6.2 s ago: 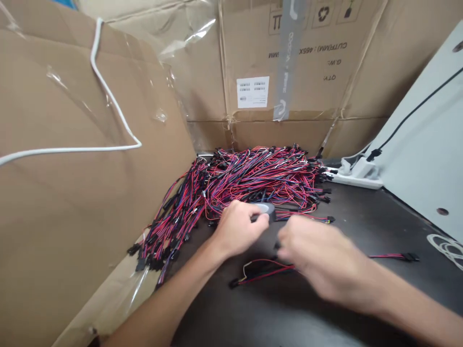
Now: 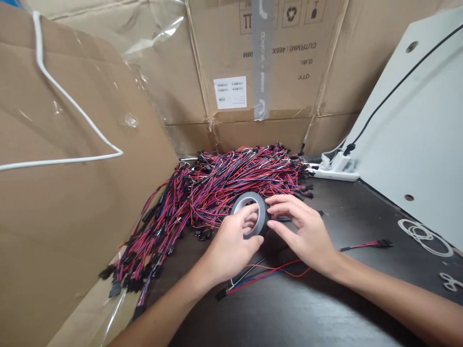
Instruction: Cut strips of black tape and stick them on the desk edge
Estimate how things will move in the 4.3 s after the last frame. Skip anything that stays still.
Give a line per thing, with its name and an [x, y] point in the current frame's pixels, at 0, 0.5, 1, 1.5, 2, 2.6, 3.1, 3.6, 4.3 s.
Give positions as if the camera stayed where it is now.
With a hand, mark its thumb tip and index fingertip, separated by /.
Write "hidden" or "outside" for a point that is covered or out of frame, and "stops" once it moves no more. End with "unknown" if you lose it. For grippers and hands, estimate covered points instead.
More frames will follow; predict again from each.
left hand: [264, 240]/[268, 204] [266, 242]/[274, 207] [265, 236]/[269, 205] [261, 231]/[266, 202] [257, 233]/[270, 217] [257, 242]/[266, 223] [256, 242]/[267, 224] [259, 241]/[268, 225] [259, 240]/[269, 220]
right hand: [270, 220]/[268, 216] [272, 216]/[274, 223] [272, 221]/[274, 228] [272, 229]/[274, 239] [271, 233]/[274, 240] [273, 232]/[274, 241] [274, 234]/[275, 242] [274, 232]/[275, 240] [276, 230]/[276, 239]

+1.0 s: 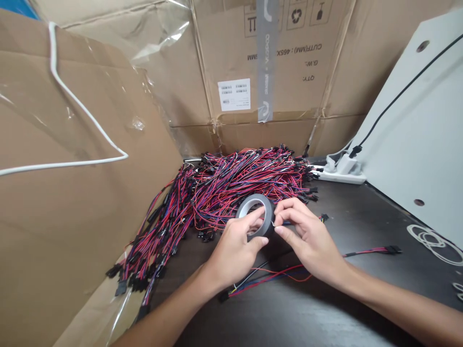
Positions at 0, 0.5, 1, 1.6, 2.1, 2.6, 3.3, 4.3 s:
roll of black tape: [255, 217] [254, 216] [252, 216] [250, 219] [251, 221] [253, 222] [252, 218] [258, 227]
left hand: [268, 239]/[273, 208] [265, 234]/[270, 204] [261, 236]/[274, 221] [260, 245]/[270, 226] [259, 245]/[271, 227] [262, 244]/[271, 228] [262, 243]/[272, 223] [270, 249]/[275, 236]
right hand: [276, 224]/[277, 232] [275, 232]/[278, 243] [275, 237]/[278, 243] [276, 235]/[278, 244] [278, 238]/[278, 245] [278, 235]/[279, 244] [280, 233]/[280, 242] [280, 244]/[285, 250]

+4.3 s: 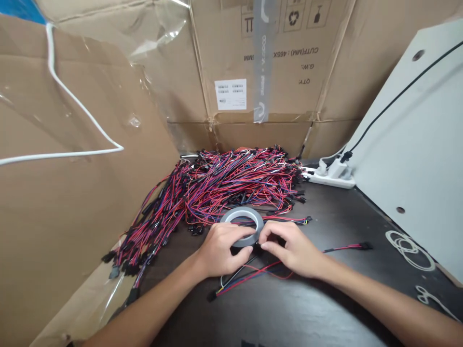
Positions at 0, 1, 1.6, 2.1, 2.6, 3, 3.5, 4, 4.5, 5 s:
left hand: [250, 245]/[257, 234] [247, 236]/[257, 215] [250, 232]/[264, 232] [258, 232]/[264, 230] [255, 235]/[259, 237] [257, 236]/[263, 228] [254, 238]/[266, 227] [250, 237]/[261, 235] [256, 233]/[259, 234] [255, 234]/[257, 236]
right hand: [260, 241]/[263, 247] [266, 229]/[267, 234] [265, 233]/[267, 239] [270, 228]/[267, 233] [263, 240]/[266, 243] [265, 237]/[269, 250] [266, 236]/[274, 253] [265, 244]/[270, 257] [271, 225]/[272, 237] [262, 238]/[261, 244]

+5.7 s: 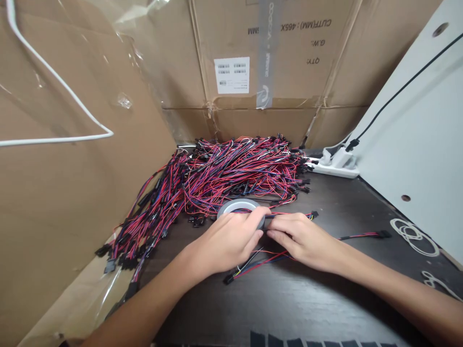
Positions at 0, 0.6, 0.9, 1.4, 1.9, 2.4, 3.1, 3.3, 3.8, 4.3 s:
roll of black tape: [241, 214] [242, 217] [242, 217] [242, 215] [240, 215] [242, 215] [234, 203] [236, 204] [239, 208] [237, 211]
black tape strip: hidden hidden hidden hidden hidden hidden hidden [270, 229] [284, 233] [275, 234]
left hand: [258, 231]/[269, 216] [258, 235]/[265, 221] [259, 233]/[263, 223] [257, 228]/[259, 214] [257, 227]/[254, 233] [256, 227]/[253, 237] [245, 216]/[239, 227] [241, 211]/[240, 223] [249, 221]/[252, 220] [271, 238]/[270, 244]
right hand: [268, 230]/[268, 243] [266, 230]/[273, 245] [267, 232]/[272, 246] [268, 230]/[271, 241] [268, 230]/[268, 240] [269, 232]/[274, 245] [266, 283]/[275, 298] [275, 235]/[274, 251] [284, 232]/[289, 252] [273, 236]/[281, 257]

